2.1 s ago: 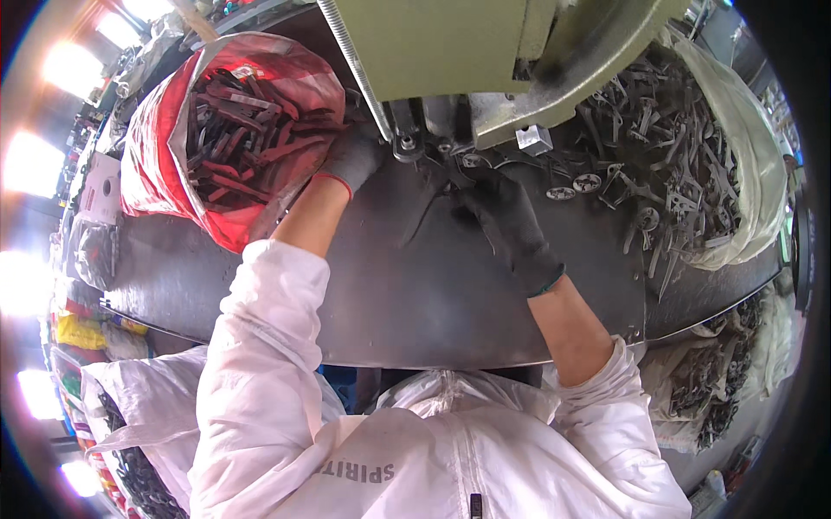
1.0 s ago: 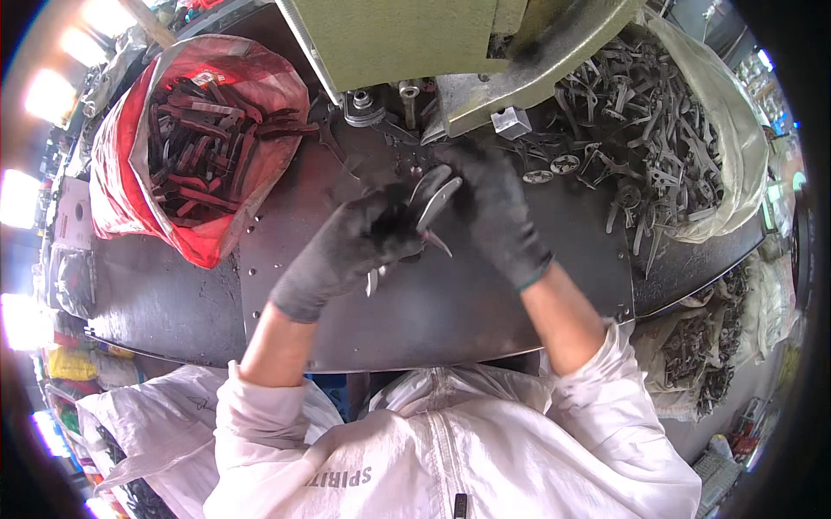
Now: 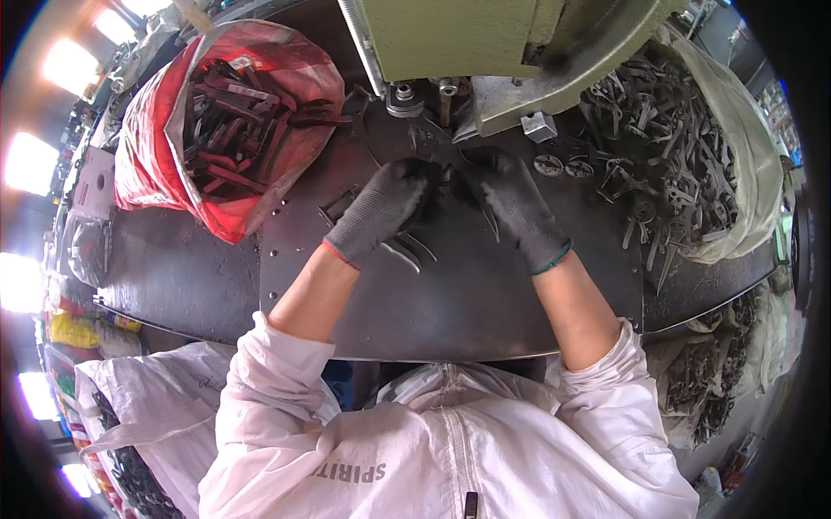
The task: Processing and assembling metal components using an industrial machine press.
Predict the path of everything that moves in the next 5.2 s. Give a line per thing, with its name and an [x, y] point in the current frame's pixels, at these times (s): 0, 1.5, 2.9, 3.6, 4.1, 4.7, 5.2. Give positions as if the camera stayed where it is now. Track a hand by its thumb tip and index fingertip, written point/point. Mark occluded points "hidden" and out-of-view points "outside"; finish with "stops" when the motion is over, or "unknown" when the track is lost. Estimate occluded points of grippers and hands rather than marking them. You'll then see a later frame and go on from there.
steel pliers handle: [422, 195] [352, 235] stops
steel pliers half with round jaw: [480, 197] hidden [406, 236] [406, 236] [406, 236] [406, 236] hidden
steel pliers handle: hidden [415, 192] [418, 183] [425, 191] [418, 195] [436, 203] [411, 225]
steel pliers half with round jaw: hidden hidden [513, 156] [469, 174] [461, 176] [467, 182] [440, 210]
steel pliers handle: hidden hidden hidden hidden hidden [369, 179] [459, 172]
left hand: [428, 175]/[436, 172] [418, 196]/[428, 201] [415, 179]/[418, 169] [351, 163]/[352, 154] [250, 147]/[247, 132] [366, 205]/[358, 193] [460, 209]/[459, 204]
right hand: [463, 167]/[456, 163] [467, 177]/[462, 165] [518, 157]/[518, 142] [468, 184]/[460, 167] [461, 185]/[458, 164] [464, 192]/[457, 179] [445, 211]/[442, 198]

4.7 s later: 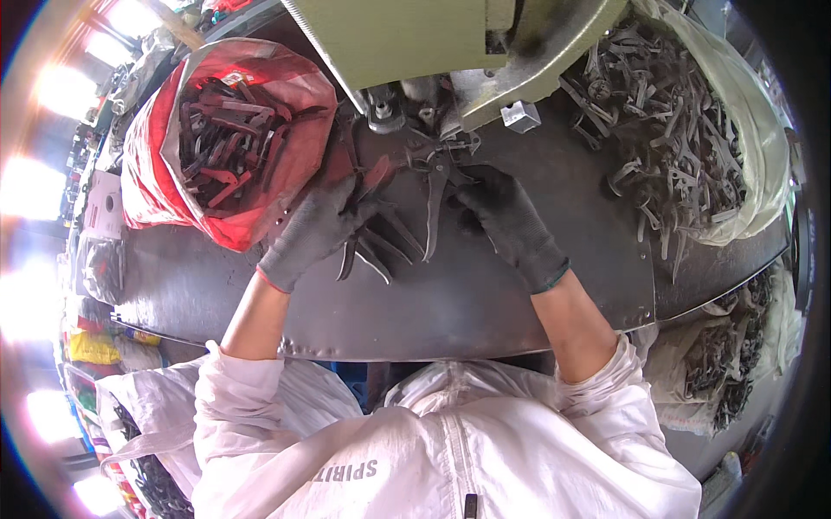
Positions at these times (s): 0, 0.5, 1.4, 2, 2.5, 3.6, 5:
steel pliers handle: [435, 201] [410, 225] [366, 268] stops
steel pliers half with round jaw: [465, 178] [440, 208] [396, 259] stops
steel pliers handle: [367, 182] [454, 168] [397, 177] [418, 177] [423, 189] [432, 208] [395, 262]
steel pliers half with round jaw: hidden hidden [533, 138] [471, 163] [462, 175] [461, 183] [408, 258]
steel pliers handle: hidden hidden hidden hidden hidden [361, 182] [418, 187]
left hand: [366, 207]/[358, 196] [457, 205]/[457, 200] [397, 181]/[405, 182] [418, 175]/[427, 168] [401, 168]/[397, 158] [346, 201]/[332, 179] [420, 177]/[428, 171]
right hand: [463, 188]/[456, 175] [446, 208]/[443, 195] [540, 135]/[536, 107] [463, 166]/[454, 159] [467, 176]/[460, 163] [466, 188]/[458, 176] [476, 166]/[468, 151]

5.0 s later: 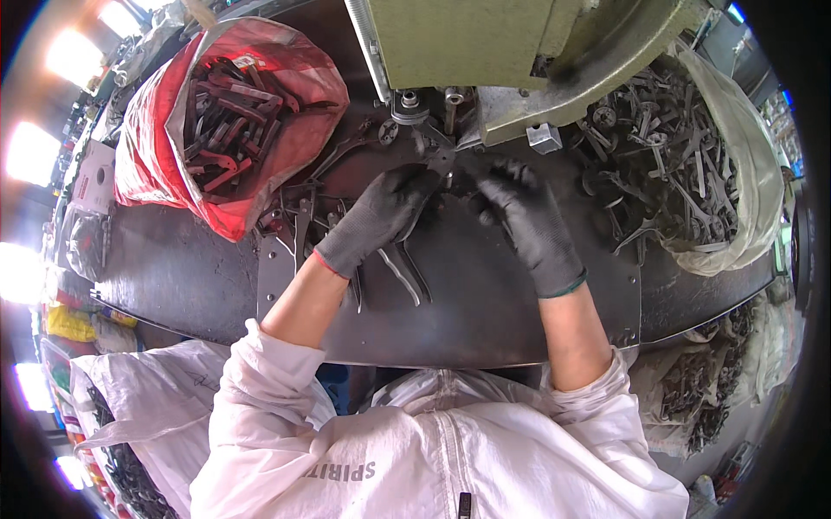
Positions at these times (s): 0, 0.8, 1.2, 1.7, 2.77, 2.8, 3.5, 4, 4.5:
steel pliers handle: [422, 195] [426, 200] [438, 205] [422, 192] [391, 232] stops
steel pliers half with round jaw: [483, 179] [473, 183] [472, 187] [463, 189] hidden hidden hidden hidden hidden
steel pliers handle: hidden hidden [250, 147] [268, 149] [371, 196] [381, 189] [420, 190] [428, 199] [430, 205]
steel pliers half with round jaw: hidden hidden hidden hidden [501, 164] [504, 166] [470, 173] [470, 181] [467, 184]
left hand: [428, 185]/[435, 180] [258, 157]/[256, 152] [257, 150]/[253, 138] [275, 173]/[283, 148] [401, 204]/[401, 193] [393, 204]/[391, 192] [428, 175]/[441, 167] [307, 119]/[317, 102] [286, 128]/[289, 120]
right hand: [486, 180]/[478, 164] [478, 193]/[471, 175] [477, 198]/[468, 183] [448, 208]/[446, 187] [524, 182]/[524, 160] [513, 179]/[511, 159] [472, 181]/[463, 164] [473, 190]/[467, 177] [471, 196]/[464, 178]

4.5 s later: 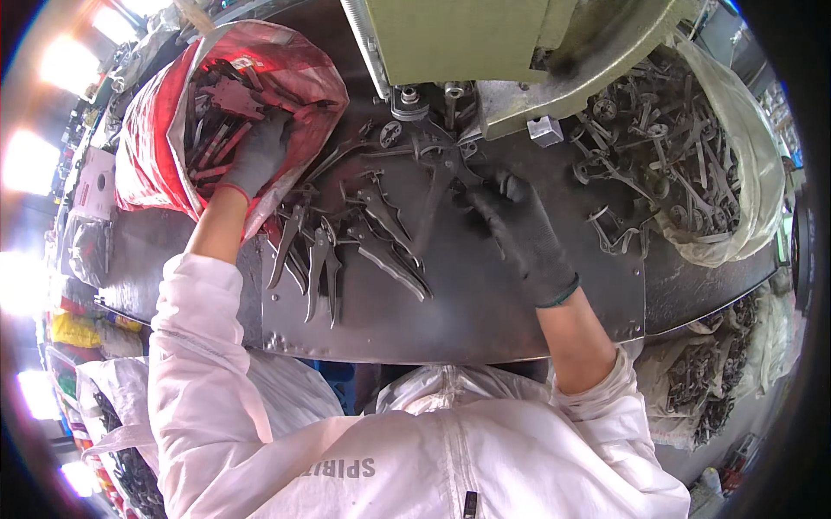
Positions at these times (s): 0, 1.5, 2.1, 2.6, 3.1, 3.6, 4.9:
steel pliers handle: [434, 201] hidden [350, 249] [350, 249] hidden hidden hidden
steel pliers half with round jaw: [470, 179] hidden [377, 248] [377, 248] hidden hidden hidden
steel pliers handle: [270, 127] [423, 182] [424, 195] [446, 211] hidden hidden [369, 233]
steel pliers half with round jaw: hidden [502, 164] [464, 177] [481, 184] [440, 243] stops
steel pliers handle: hidden hidden hidden [279, 120] [421, 197] [424, 179] [453, 211]
steel pliers half with round jaw: hidden hidden hidden hidden hidden [504, 164] [479, 189]
left hand: [286, 129]/[289, 121] [421, 177]/[427, 168] [265, 127]/[260, 127] [284, 128]/[287, 111] [440, 215]/[422, 198] [422, 176]/[424, 162] [258, 152]/[256, 151]
right hand: [474, 192]/[466, 173] [478, 167]/[469, 157] [465, 183]/[460, 168] [474, 197]/[467, 185] [549, 204]/[550, 171] [507, 172]/[503, 151] [476, 200]/[470, 187]

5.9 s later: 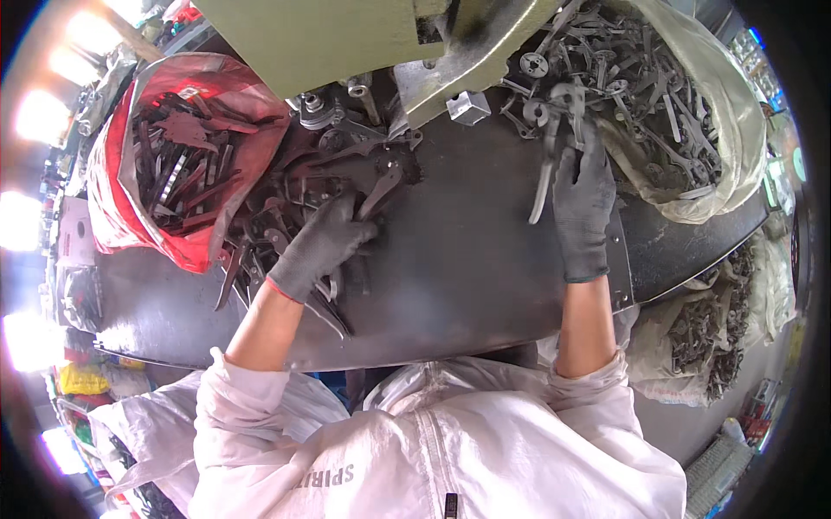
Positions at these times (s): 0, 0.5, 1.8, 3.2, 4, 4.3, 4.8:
steel pliers handle: [324, 224] [288, 234] [288, 234] [288, 234] [288, 234] [288, 234] hidden
steel pliers handle: [375, 197] [371, 188] [396, 196] hidden [318, 230] [318, 230] hidden
steel pliers half with round jaw: [556, 136] [439, 148] [422, 173] hidden hidden hidden hidden
steel pliers handle: hidden hidden [224, 151] [373, 180] [375, 188] [401, 202] hidden
steel pliers handle: hidden hidden hidden hidden hidden [212, 172] [417, 183]
left hand: [380, 224]/[375, 210] [373, 182]/[380, 175] [231, 152]/[223, 141] [379, 174]/[385, 156] [200, 204]/[201, 193] [215, 182]/[223, 153] [405, 194]/[407, 192]
right hand: [571, 148]/[581, 119] [438, 151]/[428, 139] [424, 186]/[417, 172] [413, 164]/[409, 145] [413, 168]/[409, 159] [425, 182]/[417, 174] [446, 164]/[446, 142]

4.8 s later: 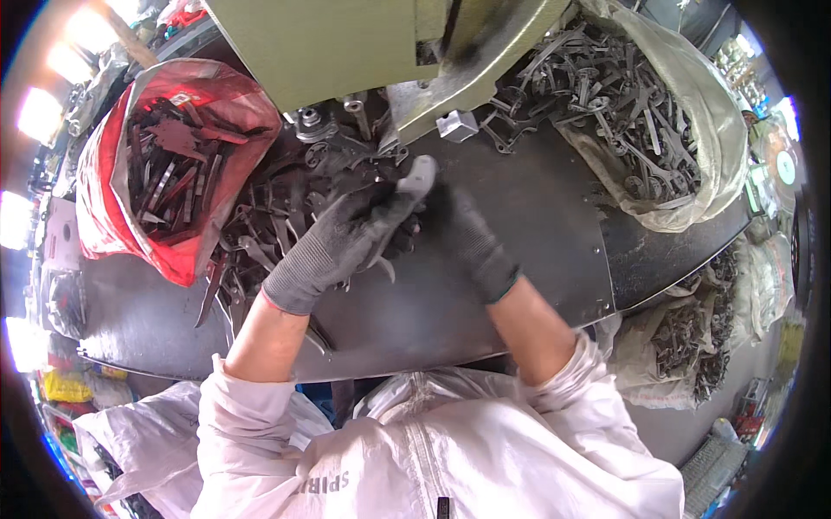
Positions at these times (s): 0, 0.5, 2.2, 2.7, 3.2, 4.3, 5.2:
steel pliers handle: [405, 197] [340, 205] [353, 244] hidden hidden [345, 299] [345, 299]
steel pliers half with round jaw: hidden [490, 139] [400, 221] hidden hidden hidden hidden
left hand: [394, 208]/[396, 206] [340, 196]/[347, 192] [223, 244]/[226, 228] [382, 208]/[383, 194] [379, 246]/[379, 237] [265, 144]/[261, 141] [245, 172]/[238, 165]
right hand: [434, 179]/[433, 157] [500, 152]/[489, 125] [395, 203]/[384, 192] [274, 425]/[261, 412] [495, 173]/[491, 163] [413, 192]/[407, 173] [404, 208]/[398, 186]

